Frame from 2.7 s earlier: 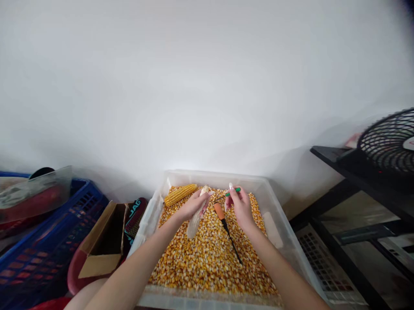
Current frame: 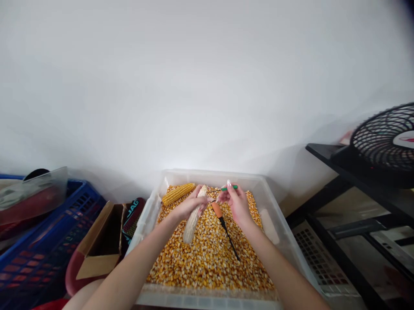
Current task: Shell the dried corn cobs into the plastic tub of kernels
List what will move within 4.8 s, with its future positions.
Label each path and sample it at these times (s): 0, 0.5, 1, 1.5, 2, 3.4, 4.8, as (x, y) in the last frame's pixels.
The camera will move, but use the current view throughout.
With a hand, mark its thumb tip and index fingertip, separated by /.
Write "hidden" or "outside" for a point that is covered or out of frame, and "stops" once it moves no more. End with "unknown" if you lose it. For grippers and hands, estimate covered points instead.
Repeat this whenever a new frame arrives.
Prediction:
small green-handled screwdriver: (224, 189) (223, 191) (223, 193) (223, 196) (222, 198) (217, 207) hidden
yellow dried corn cob: (178, 194) (178, 194) (178, 194) (178, 194) (178, 194) (178, 194) (190, 184)
left hand: (211, 198)/(209, 190) (205, 185)/(212, 195) (210, 193)/(215, 200) (214, 196)/(211, 203) (212, 197)/(211, 194) unknown
right hand: (230, 184)/(226, 189) (228, 185)/(224, 190) (227, 186)/(225, 192) (225, 187)/(223, 196) (224, 187)/(222, 197) (214, 207)/(214, 201) (220, 213)/(224, 215)

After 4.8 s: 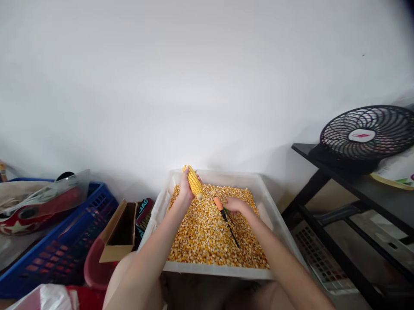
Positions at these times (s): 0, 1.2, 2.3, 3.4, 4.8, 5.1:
small green-handled screwdriver: hidden (215, 182) (213, 191) (212, 195) (213, 204) (212, 199)
yellow dried corn cob: (194, 183) (199, 186) (197, 192) (196, 193) (203, 196) (194, 196)
left hand: (188, 168)/(195, 172) (194, 168)/(203, 172) (193, 171)/(203, 176) (198, 172)/(204, 180) (214, 189)/(210, 187) (199, 174)/(200, 180)
right hand: (221, 206)/(225, 208) (220, 182)/(216, 183) (214, 193)/(210, 192) (213, 196)/(212, 203) (212, 202)/(213, 207) (213, 198)/(213, 204)

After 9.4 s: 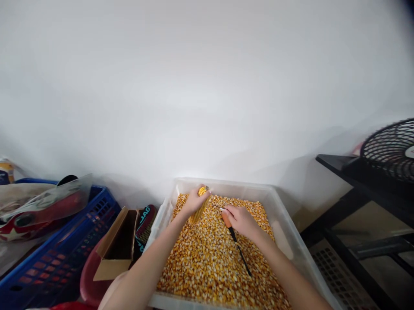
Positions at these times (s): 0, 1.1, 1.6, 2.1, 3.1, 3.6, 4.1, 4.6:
small green-handled screwdriver: (223, 209) (220, 211) (220, 219) (221, 210) (221, 218) (221, 216) (220, 217) (223, 213)
yellow dried corn cob: (199, 205) (202, 209) (207, 210) (201, 212) (202, 216) (201, 214) (202, 214) (200, 211)
left hand: (210, 192)/(209, 192) (213, 189)/(211, 192) (221, 204)/(217, 201) (213, 191)/(213, 196) (218, 198)/(215, 198) (217, 198)/(214, 201) (218, 202)/(215, 202) (212, 192)/(212, 196)
right hand: (224, 211)/(223, 217) (221, 215)/(221, 217) (220, 219)/(221, 223) (222, 213)/(222, 217) (222, 218)/(223, 222) (222, 217)/(223, 222) (221, 219)/(223, 223) (224, 213)/(226, 221)

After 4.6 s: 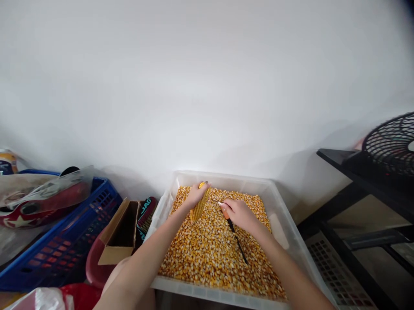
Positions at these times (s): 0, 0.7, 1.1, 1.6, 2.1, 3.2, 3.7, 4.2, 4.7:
left hand: (211, 184)/(211, 188) (217, 188)/(215, 192) (219, 193)/(216, 195) (212, 184)/(212, 191) (218, 192)/(217, 195) (211, 184)/(211, 191) (214, 188)/(214, 190) unknown

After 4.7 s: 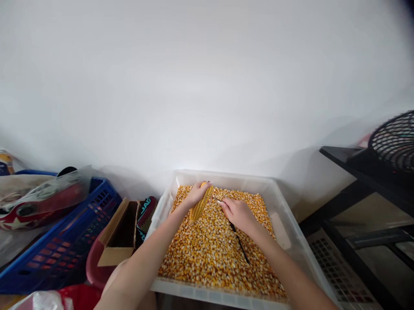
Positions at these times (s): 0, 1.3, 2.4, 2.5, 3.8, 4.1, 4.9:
left hand: (212, 183)/(212, 190) (213, 185)/(212, 192) (212, 185)/(212, 191) (213, 185)/(213, 191) (214, 190)/(214, 192) (214, 192)/(214, 194) (211, 187)/(213, 193)

